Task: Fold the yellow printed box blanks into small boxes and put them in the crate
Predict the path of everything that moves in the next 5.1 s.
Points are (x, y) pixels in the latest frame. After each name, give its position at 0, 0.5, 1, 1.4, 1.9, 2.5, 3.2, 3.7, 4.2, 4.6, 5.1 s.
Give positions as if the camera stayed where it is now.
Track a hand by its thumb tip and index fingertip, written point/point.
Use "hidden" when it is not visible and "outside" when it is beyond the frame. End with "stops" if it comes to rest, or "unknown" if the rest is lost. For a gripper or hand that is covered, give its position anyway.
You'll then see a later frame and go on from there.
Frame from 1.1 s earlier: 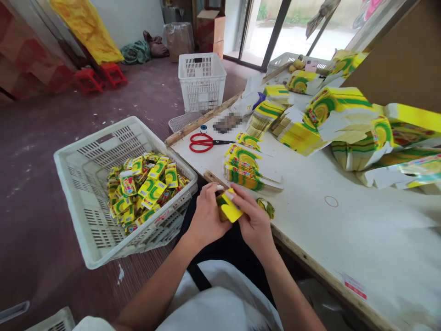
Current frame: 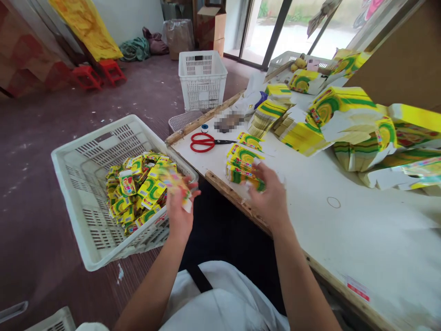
yellow printed box: (175, 185) (120, 210) stops
yellow printed box: (244, 159) (245, 159) (209, 189) (202, 196) (213, 199) (238, 175) (239, 196) (248, 200) (247, 206) (235, 207) (229, 210)
left hand: (181, 184)/(184, 179) (207, 187)/(211, 190) (202, 188)/(212, 179) (188, 179)/(204, 184) (212, 200)/(211, 188) (215, 195)/(186, 175) (241, 215)/(230, 196) (245, 223)/(235, 188) (241, 223)/(240, 197) (234, 215)/(231, 190) (227, 220)/(228, 197)
right hand: (244, 182)/(252, 160) (259, 173)/(256, 158) (226, 207)/(232, 186) (208, 224)/(210, 198) (215, 214)/(216, 200) (258, 190)/(242, 180) (256, 189)/(272, 167) (260, 192)/(232, 181) (248, 198)/(230, 182) (241, 206)/(227, 186) (235, 218)/(225, 213)

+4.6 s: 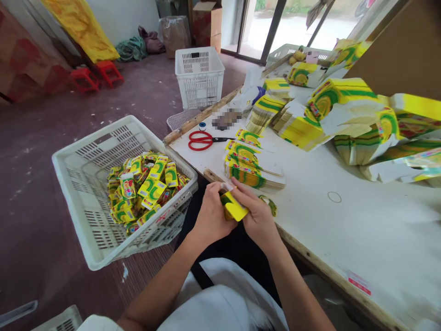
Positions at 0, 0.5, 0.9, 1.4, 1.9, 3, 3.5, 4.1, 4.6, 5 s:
yellow printed box: (233, 205) (227, 207) (172, 180) (122, 169) stops
yellow printed box: hidden hidden (245, 154) (243, 155) (245, 150) (199, 189) (199, 195) (207, 198) (202, 190) (207, 194)
left hand: (234, 213)/(229, 188) (227, 218)/(228, 195) (165, 181)/(182, 178) (207, 186)/(210, 187) (215, 192)/(216, 192) (185, 180)/(209, 178) (182, 186)/(198, 186) (199, 180)/(197, 180) (223, 194)/(204, 178) (215, 188)/(208, 183)
right hand: (240, 204)/(226, 184) (235, 216)/(224, 211) (251, 178)/(260, 156) (257, 169)/(254, 152) (260, 169)/(260, 149) (206, 217)/(213, 187) (206, 214)/(211, 194) (212, 202)/(203, 190) (210, 205)/(201, 188) (217, 204)/(209, 185)

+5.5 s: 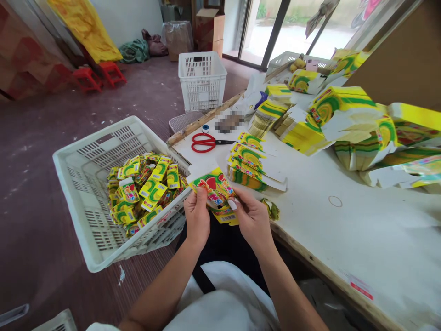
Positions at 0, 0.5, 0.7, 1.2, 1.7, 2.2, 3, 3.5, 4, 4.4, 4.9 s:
yellow printed box: (215, 192) (221, 194) (228, 193) (233, 191) (233, 192) (240, 198) (240, 199) (241, 200) (241, 200) (241, 200) (227, 203)
left hand: (201, 185)/(211, 186) (228, 201)/(208, 171) (238, 210)/(224, 181) (235, 208)/(225, 188) (235, 207)/(227, 188) (239, 214)/(232, 191) (239, 215)/(232, 191) (239, 216)/(233, 191) (240, 215)/(235, 191) (240, 216)/(235, 188) (239, 218)/(232, 194)
right hand: (231, 199)/(222, 188) (239, 201)/(219, 201) (240, 202)/(223, 208) (245, 197)/(262, 169) (241, 194)/(234, 183) (245, 193)/(235, 191) (245, 194)/(238, 185) (246, 193)/(236, 190) (247, 193)/(236, 188) (249, 198)/(240, 183) (234, 210)/(221, 201)

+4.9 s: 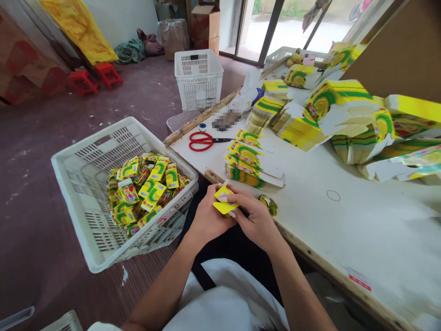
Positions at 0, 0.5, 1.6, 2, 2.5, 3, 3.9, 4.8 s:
yellow printed box: (225, 200) (233, 195) (243, 204) (240, 203) (232, 205) (228, 199) (213, 192) (150, 186)
yellow printed box: hidden hidden hidden hidden hidden hidden (247, 152) (227, 168)
left hand: (237, 215)/(230, 191) (228, 206)/(223, 182) (239, 214)/(240, 190) (237, 215)/(238, 189) (233, 220)/(233, 196) (232, 212)/(215, 178) (203, 183)/(196, 178) (214, 182)/(216, 174)
right hand: (232, 208)/(219, 199) (237, 196)/(236, 182) (255, 187)/(254, 184) (237, 202)/(242, 173) (241, 216)/(230, 214) (237, 206)/(230, 192) (227, 206)/(238, 172) (237, 184)/(247, 168)

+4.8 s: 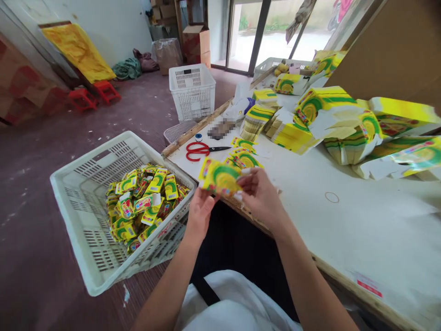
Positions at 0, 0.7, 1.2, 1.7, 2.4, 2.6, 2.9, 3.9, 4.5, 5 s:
yellow printed box: (223, 178) (206, 201) (215, 202) (223, 206) (239, 215) (223, 208) (231, 209) (216, 205) hidden hidden
small stack of yellow box blanks: (244, 163) (244, 163) (244, 163) (244, 163) (244, 163) (244, 163) (244, 163) (244, 163) (242, 174) (244, 168)
left hand: (211, 194)/(213, 184) (188, 199)/(211, 193) (212, 203)/(210, 199) (229, 227)/(215, 191) (234, 232)/(236, 205) (228, 222)/(231, 201) (225, 224)/(221, 197) (212, 216)/(209, 192) (216, 210)/(214, 197) (244, 156)/(245, 144)
right hand: (234, 193)/(242, 176) (217, 220)/(226, 198) (222, 214)/(217, 203) (235, 212)/(221, 209) (240, 206)/(225, 190) (234, 216)/(221, 199) (228, 216)/(225, 192) (228, 212)/(230, 187) (261, 169)/(246, 163) (272, 195)/(250, 193)

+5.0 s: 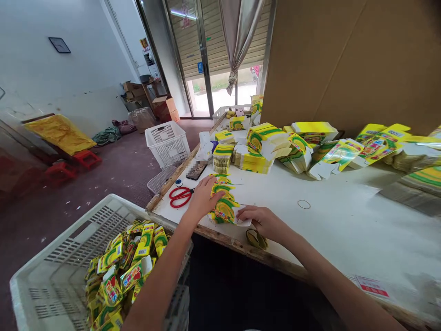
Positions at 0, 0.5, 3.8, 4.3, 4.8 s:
yellow printed box: hidden hidden (226, 234) (222, 244) (222, 250)
left hand: (222, 192)/(219, 181) (236, 204)/(228, 200) unknown
right hand: (257, 221)/(237, 225) (255, 214)/(240, 220) (228, 236)/(237, 202) (219, 249)/(214, 223) (234, 261)/(218, 254)

